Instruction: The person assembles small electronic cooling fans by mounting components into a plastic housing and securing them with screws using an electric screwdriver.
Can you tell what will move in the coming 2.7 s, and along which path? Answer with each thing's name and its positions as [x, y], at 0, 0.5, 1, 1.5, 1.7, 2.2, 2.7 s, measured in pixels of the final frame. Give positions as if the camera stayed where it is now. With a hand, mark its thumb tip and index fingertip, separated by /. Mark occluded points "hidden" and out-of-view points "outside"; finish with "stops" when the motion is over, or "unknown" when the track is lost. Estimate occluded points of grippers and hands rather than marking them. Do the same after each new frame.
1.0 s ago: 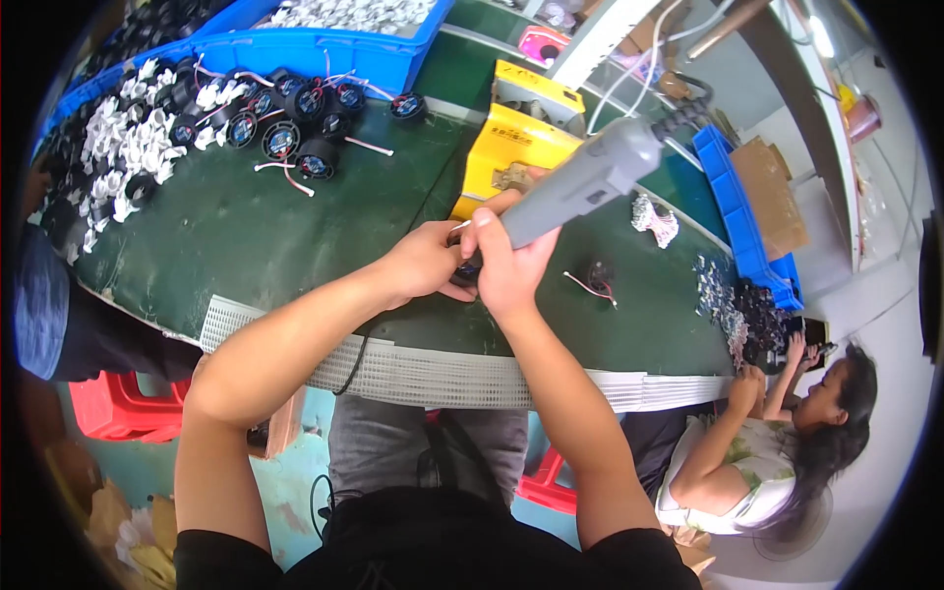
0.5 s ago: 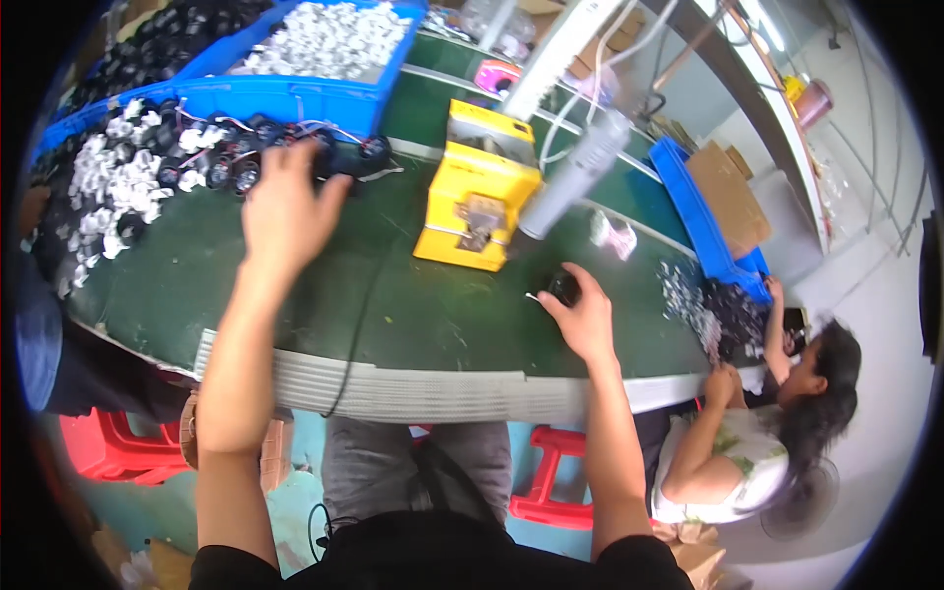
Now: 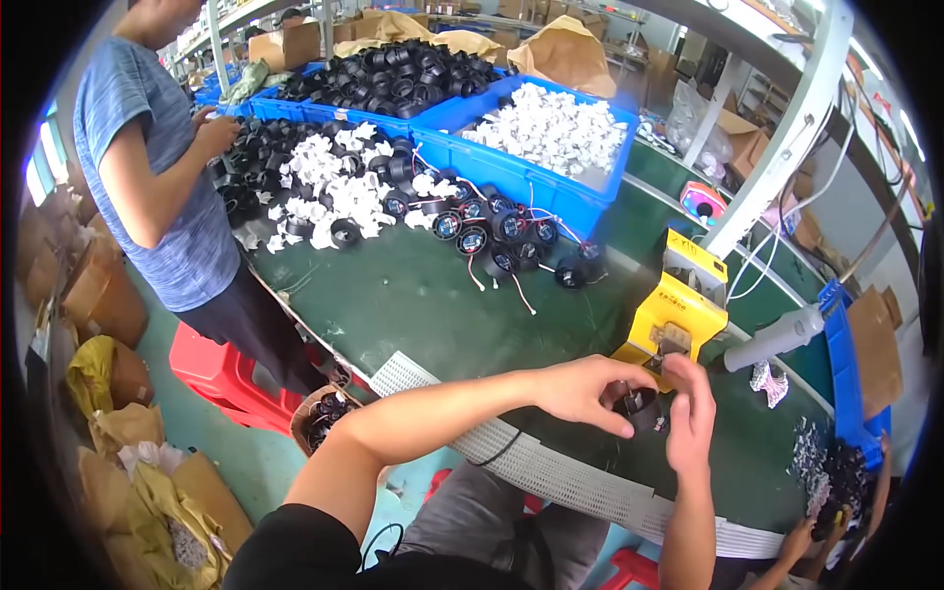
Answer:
black round fan housing with wires: [640, 406] [618, 412] [618, 393] [623, 377] [627, 377] [624, 390] [628, 372]
left hand: [628, 430]/[655, 391] [624, 401]/[630, 390] [611, 412]/[634, 376] [620, 350]/[640, 357] [626, 358]/[644, 349] [619, 384]/[641, 374] [614, 360]/[634, 351]
right hand: [666, 394]/[668, 370] [648, 388]/[637, 390] [654, 386]/[639, 390] [642, 393]/[634, 404] [638, 392]/[631, 403] [634, 396]/[633, 389] [656, 396]/[660, 385]

